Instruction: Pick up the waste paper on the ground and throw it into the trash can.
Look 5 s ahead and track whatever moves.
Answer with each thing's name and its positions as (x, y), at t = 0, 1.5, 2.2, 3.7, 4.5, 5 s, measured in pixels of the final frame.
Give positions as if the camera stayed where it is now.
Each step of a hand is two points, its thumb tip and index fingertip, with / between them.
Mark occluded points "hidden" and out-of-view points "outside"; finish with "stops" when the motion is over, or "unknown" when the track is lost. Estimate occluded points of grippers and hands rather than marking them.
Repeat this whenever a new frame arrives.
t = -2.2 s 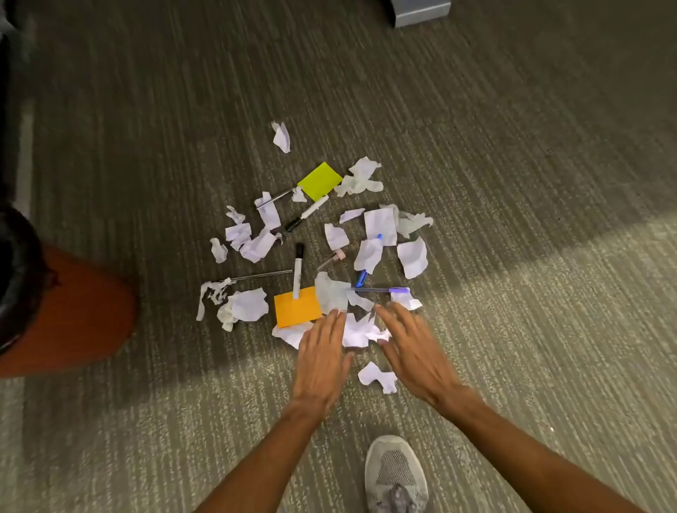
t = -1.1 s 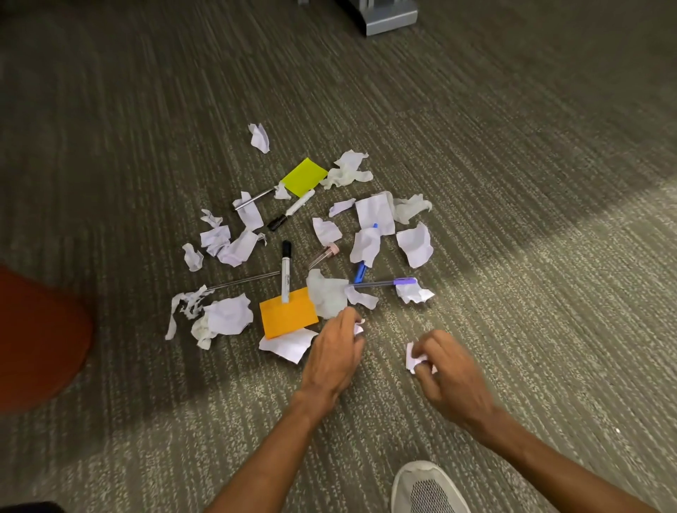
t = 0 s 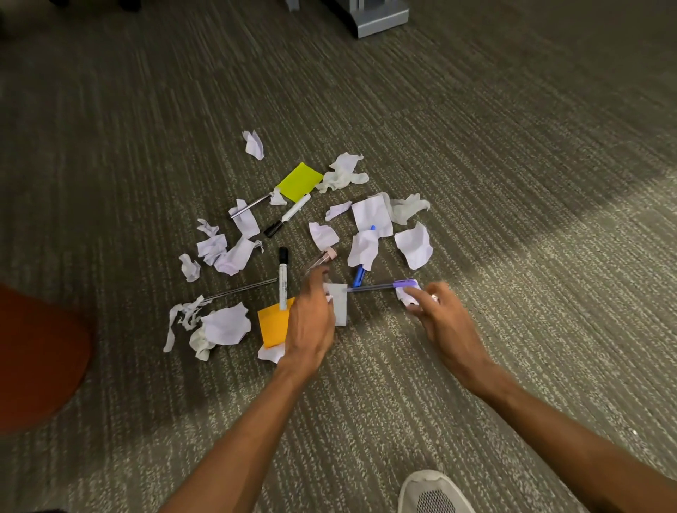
small crumpled white paper scrap: (409, 295) hidden (286, 364) stops
angular white paper piece: (271, 353) (271, 353) (281, 345) (246, 331) outside hidden
wide wrinkled white paper piece: (226, 325) (224, 327) (236, 320) (200, 344) outside hidden
left hand: (329, 296)/(329, 270) (223, 331)/(199, 327) (240, 327)/(226, 329) (158, 318)/(181, 327) outside outside
right hand: (411, 313)/(408, 290) (312, 372)/(297, 336) (298, 333)/(304, 336) (239, 302)/(228, 300) outside outside

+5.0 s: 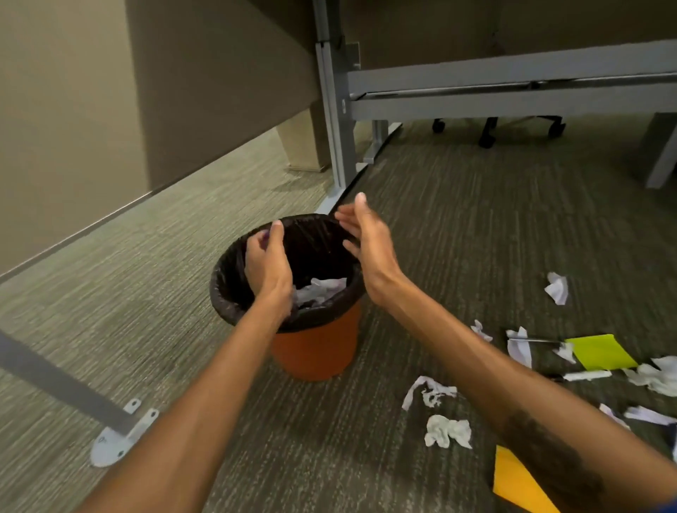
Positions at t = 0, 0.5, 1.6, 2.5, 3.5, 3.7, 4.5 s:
crumpled off-white tissue: (447, 432) (447, 432) (410, 376) (417, 372) hidden hidden hidden
thin twisted paper strip: (429, 391) (429, 391) (429, 391) (463, 404) hidden hidden hidden
small curled white paper scrap: (453, 356) (453, 356) (453, 356) (453, 356) (452, 348) (446, 350) (439, 346)
left hand: (277, 223)/(277, 236) (481, 326)/(479, 311) (408, 381)/(413, 379) (430, 374)/(433, 385) (464, 350)/(460, 346) (465, 347)/(458, 355) (455, 340)/(453, 354)
right hand: (360, 201)/(337, 214) (504, 338)/(498, 329) (486, 422)/(470, 409) (473, 397)/(466, 398) (547, 380)/(538, 376) (506, 385)/(505, 369) (534, 360)/(528, 371)

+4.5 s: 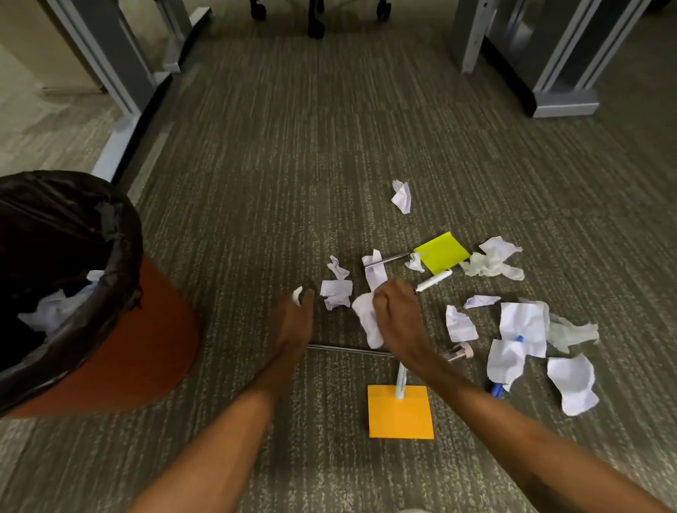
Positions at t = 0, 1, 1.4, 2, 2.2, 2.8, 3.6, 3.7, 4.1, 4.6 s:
long crumpled white paper piece: (367, 317) (387, 343) (394, 353) (367, 310) (357, 301) (316, 266) hidden hidden hidden hidden
folded white paper scrap: (336, 293) (343, 296) (335, 291) (336, 289) (334, 291) (270, 238) hidden hidden hidden hidden
tiny twisted white paper scrap: (337, 268) (337, 268) (337, 268) (337, 268) (335, 266) (314, 234) hidden hidden hidden hidden
left hand: (307, 290)/(309, 304) (340, 306)/(339, 296) (332, 301)/(323, 291) (347, 288)/(331, 279) (342, 286)/(334, 289) (272, 231)/(280, 234) outside outside (205, 193)/(194, 166) (342, 272)/(344, 267)
right hand: (383, 289)/(379, 303) (364, 326)/(368, 317) (367, 306)/(367, 304) (341, 263)/(348, 271) (335, 267)/(347, 271) (308, 234)/(299, 227) outside outside (253, 241)/(238, 232) (426, 258)/(423, 257)

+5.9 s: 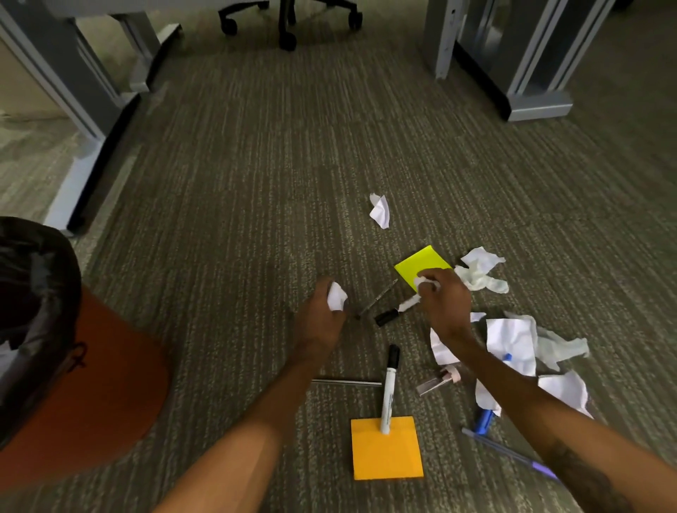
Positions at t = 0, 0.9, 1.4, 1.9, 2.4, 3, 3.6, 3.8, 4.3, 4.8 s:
oblong white paper piece: (336, 296) (355, 240) hidden hidden hidden hidden hidden hidden hidden hidden
creased white paper scrap: (380, 210) (380, 210) (381, 207) (380, 209) (417, 260) (424, 305) (443, 327) (441, 314) (473, 325) (334, 242)
ragged off-white tissue: (481, 280) (481, 280) (477, 275) (474, 273) (492, 297) (495, 306) (522, 330) (533, 339) (561, 363) (394, 304)
torn white paper piece: (441, 348) (441, 348) (441, 348) (441, 348) (441, 348) (441, 348) (449, 354) (457, 357) (482, 366) (360, 290)
slim white paper scrap: (477, 316) (477, 316) (477, 316) (477, 316) (477, 316) (477, 316) (460, 320) (474, 304) (560, 328) (398, 253)
left hand: (339, 303)/(331, 285) (372, 239)/(359, 229) (397, 213)/(374, 216) (390, 216)/(382, 221) (419, 273)/(424, 262) (436, 323)/(434, 304) (454, 339)/(434, 332) (449, 328)/(439, 320) (481, 342)/(486, 339) (359, 256)/(362, 265)
right hand: (424, 283)/(421, 276) (455, 294)/(453, 278) (455, 297)/(457, 299) (496, 264)/(486, 280) (508, 290)/(506, 282) (489, 312)/(482, 299) (466, 319)/(460, 309) (478, 315)/(477, 297) (561, 332)/(550, 325) (391, 263)/(395, 257)

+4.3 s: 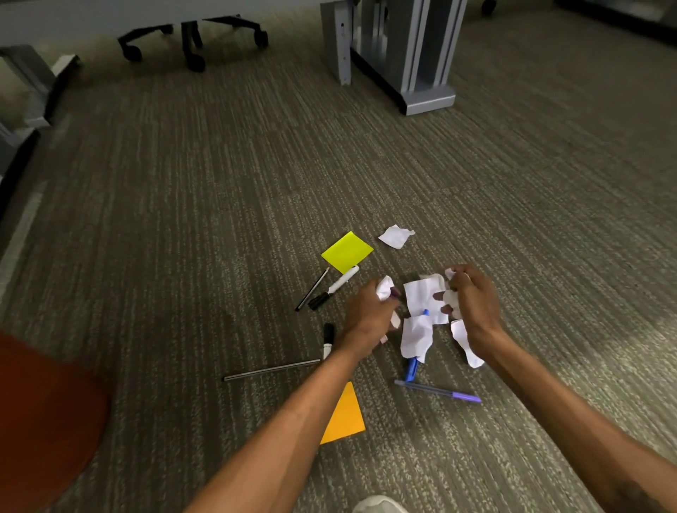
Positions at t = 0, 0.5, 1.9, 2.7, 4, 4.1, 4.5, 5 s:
creased white paper scrap: (385, 288) (227, 232) hidden hidden hidden hidden hidden hidden
ragged off-white tissue: (452, 301) (297, 269) hidden hidden hidden hidden hidden hidden
torn white paper piece: (395, 319) (262, 266) hidden hidden hidden hidden hidden hidden
slim white paper scrap: (450, 274) (289, 230) hidden hidden hidden hidden hidden hidden
wrinkled white paper piece: (416, 337) (416, 337) (416, 337) (416, 337) (407, 305) (397, 297) (400, 291) (403, 285)
large curled white paper piece: (467, 345) (467, 345) (467, 345) (467, 345) (509, 306) hidden hidden hidden
left hand: (392, 300)/(395, 296) (257, 238)/(260, 245) outside (409, 344)/(396, 317) (405, 305)/(407, 308) (408, 295)/(405, 306) (440, 295)/(405, 286) (416, 289)/(411, 287)
right hand: (450, 277)/(442, 274) (289, 240)/(289, 233) (48, 311)/(41, 310) (489, 333)/(492, 306) (495, 303)/(495, 285) (475, 302)/(484, 271) (451, 312)/(448, 269) (470, 294)/(474, 291)

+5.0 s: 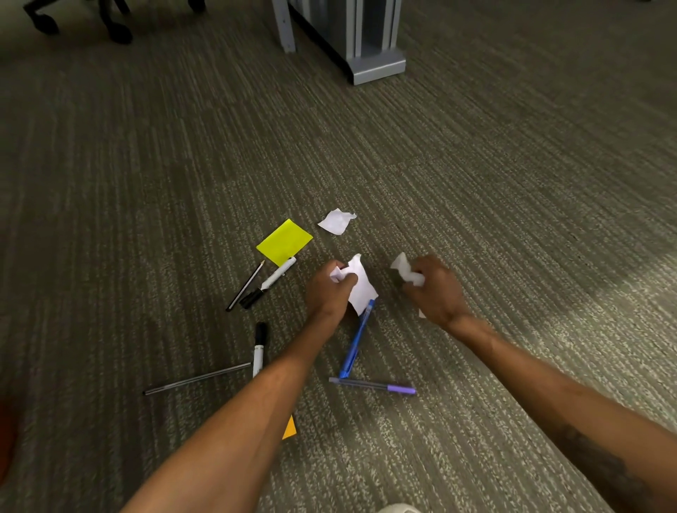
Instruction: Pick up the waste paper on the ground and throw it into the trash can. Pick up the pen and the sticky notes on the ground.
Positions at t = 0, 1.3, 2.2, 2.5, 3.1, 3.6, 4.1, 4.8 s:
small squarish white paper piece: (336, 221) (334, 218) (198, 218) outside hidden hidden hidden hidden
wrinkled white paper piece: (337, 275) (269, 226) (143, 244) outside hidden hidden hidden hidden
large curled white paper piece: hidden hidden (216, 268) outside hidden hidden hidden hidden
large square white paper piece: (360, 286) hidden (168, 283) outside outside hidden hidden hidden
crumpled grey-white tissue: (407, 271) hidden hidden outside outside hidden hidden hidden
left hand: (350, 278)/(345, 277) (284, 229)/(276, 229) (162, 245)/(159, 237) outside outside outside (64, 303)/(55, 265) (256, 335)/(245, 322)
right hand: (406, 280)/(410, 277) (319, 229)/(324, 216) (193, 218)/(186, 219) outside unknown

